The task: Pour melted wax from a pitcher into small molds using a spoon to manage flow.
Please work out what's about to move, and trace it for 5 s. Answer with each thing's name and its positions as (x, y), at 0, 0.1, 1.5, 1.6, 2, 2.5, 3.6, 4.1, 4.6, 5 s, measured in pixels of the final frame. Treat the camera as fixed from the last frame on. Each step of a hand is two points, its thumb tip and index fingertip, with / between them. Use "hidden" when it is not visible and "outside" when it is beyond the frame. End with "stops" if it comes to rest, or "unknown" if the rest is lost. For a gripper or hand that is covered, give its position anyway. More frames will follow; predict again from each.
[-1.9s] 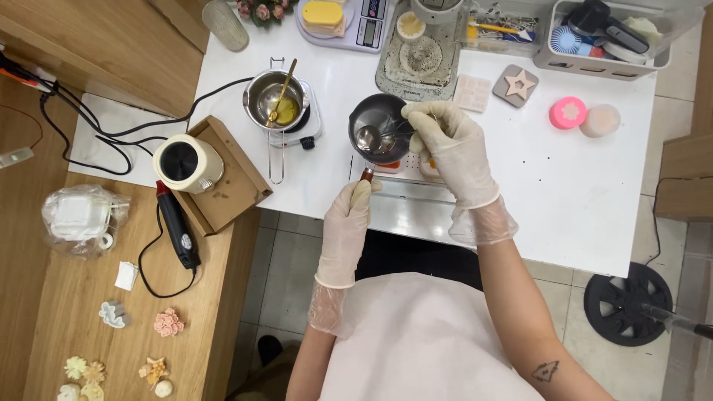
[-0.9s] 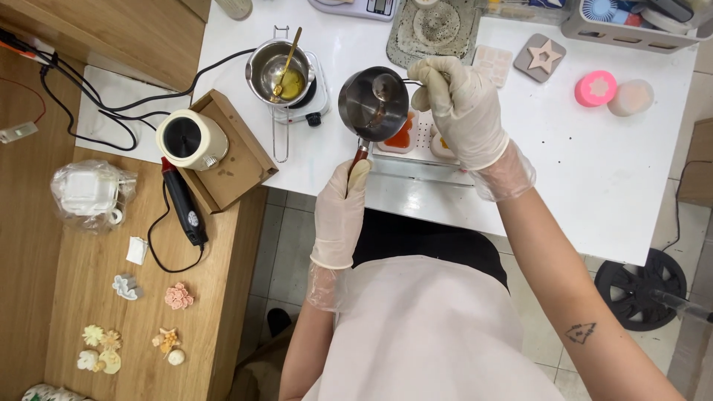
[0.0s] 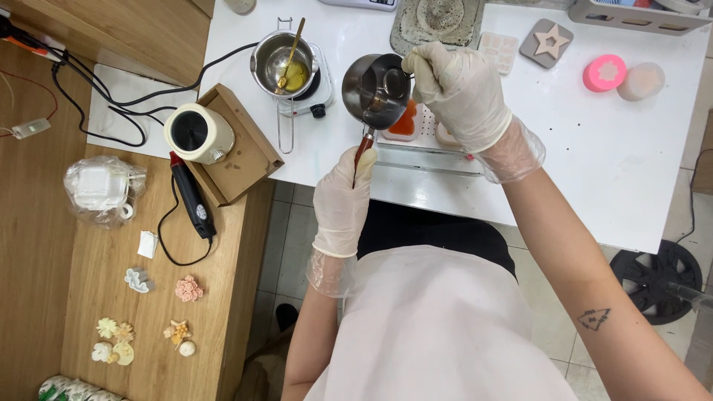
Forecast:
metal spoon with wire handle: (400, 80) (400, 82) (390, 88) (389, 86) (387, 84) (388, 89) (389, 92) (391, 95) (394, 91) (403, 90)
right hand: (415, 60)/(412, 64) (416, 58)/(413, 64) (406, 58)/(409, 64) (404, 60)/(407, 66) (402, 60)/(406, 67) (400, 60)/(404, 68) (396, 59)/(400, 68) (396, 56)/(399, 69) (405, 54)/(407, 65) (419, 61)/(422, 68)

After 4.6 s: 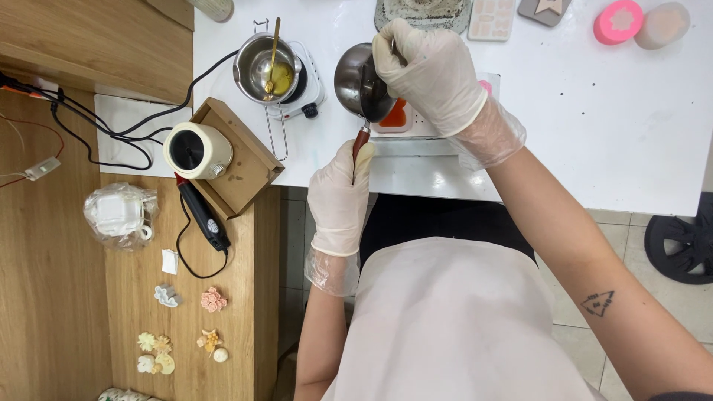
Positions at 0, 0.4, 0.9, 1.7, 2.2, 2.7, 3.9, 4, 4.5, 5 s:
metal spoon with wire handle: (373, 80) (383, 79) (386, 76) (403, 84) (425, 100) (413, 107) (385, 71) (386, 77) (393, 95) (396, 97)
right hand: (379, 40)/(383, 52) (396, 45)/(400, 52) (403, 61)/(405, 61) (449, 38)/(433, 56) (461, 81)/(449, 91) (432, 128)/(430, 127) (396, 66)/(396, 66) (399, 64)/(399, 64) (417, 68)/(410, 60) (424, 55)/(413, 73)

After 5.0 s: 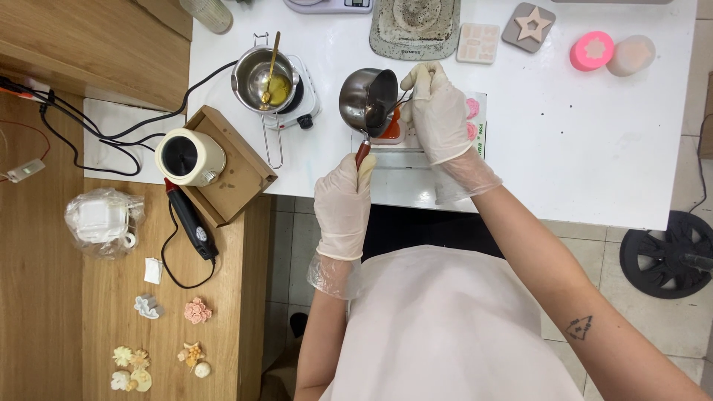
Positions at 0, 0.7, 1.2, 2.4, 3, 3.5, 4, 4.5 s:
steel pitcher with wooden handle: (368, 102) (360, 100) (361, 100) (357, 103) (358, 101) (360, 103) (364, 102) (358, 117)
metal spoon with wire handle: (392, 108) (406, 94) (403, 89) (410, 104) (410, 117) (403, 100) (377, 97) (383, 114)
left hand: (372, 160)/(362, 166) (365, 157)/(354, 160) (367, 157)/(356, 159) (363, 158)/(353, 160) (363, 158)/(353, 158) (363, 160)/(355, 160) (358, 163)/(358, 158) (369, 179)/(376, 165)
right hand: (421, 69)/(409, 87) (447, 54)/(431, 72) (454, 56)/(437, 71) (436, 133)/(431, 128) (426, 153)/(420, 146) (427, 121)/(424, 117) (398, 94)/(396, 88) (359, 147)/(352, 137)

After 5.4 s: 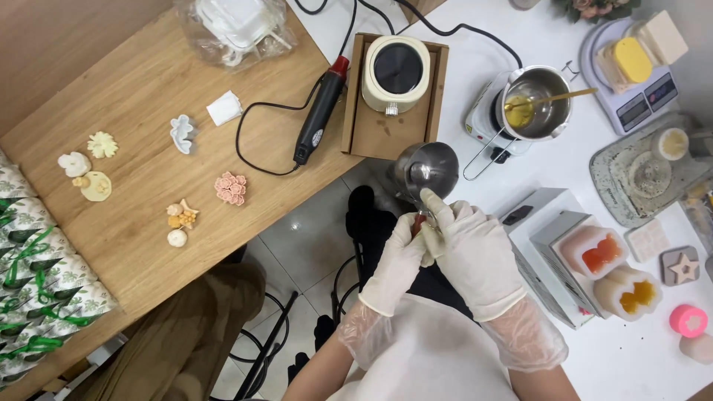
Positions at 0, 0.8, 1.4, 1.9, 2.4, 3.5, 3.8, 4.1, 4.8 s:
steel pitcher with wooden handle: (426, 176) (381, 70) (389, 71) (356, 73) stops
metal spoon with wire handle: (423, 186) (380, 99) (380, 99) (380, 99) (380, 99) (380, 99) (357, 103) (352, 96) (362, 98)
folded white tissue: (224, 108) (224, 108) (224, 108) (224, 108) (181, 101) (418, 121) (430, 90) (380, 15) (361, 20)
left hand: (429, 229)/(432, 226) (387, 136)/(394, 131) (388, 127)/(394, 128) (237, 138)/(234, 131) (193, 115)/(185, 111) (367, 111)/(390, 125) (352, 121)/(377, 151) (342, 127)/(358, 160) (349, 116)/(364, 142)
right hand: (431, 225)/(430, 189) (398, 180)/(396, 136) (412, 159)/(419, 122) (456, 122)/(460, 98) (380, 133)/(395, 115) (431, 137)/(433, 138) (431, 111)/(439, 104) (396, 60)/(399, 33) (369, 46)/(384, 20)

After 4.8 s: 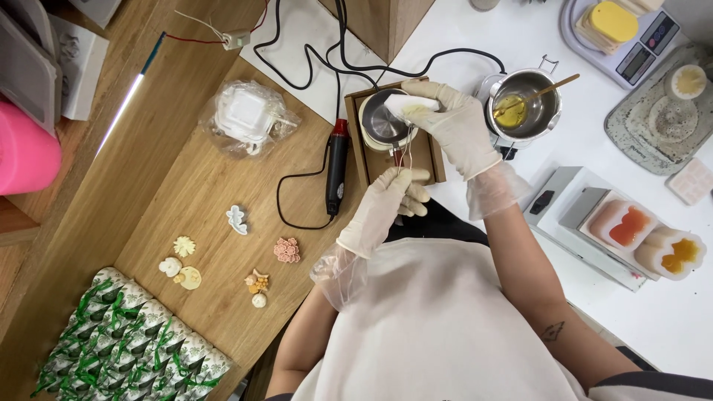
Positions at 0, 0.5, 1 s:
metal spoon with wire handle: (404, 141) (402, 142) (389, 127)
folded white tissue: (408, 107) (412, 124) (396, 112)
left hand: (404, 168)/(422, 184) (394, 149)/(399, 179) (387, 144)/(385, 160)
right hand: (409, 110)/(413, 81) (412, 122)/(411, 118) (404, 125)/(399, 114)

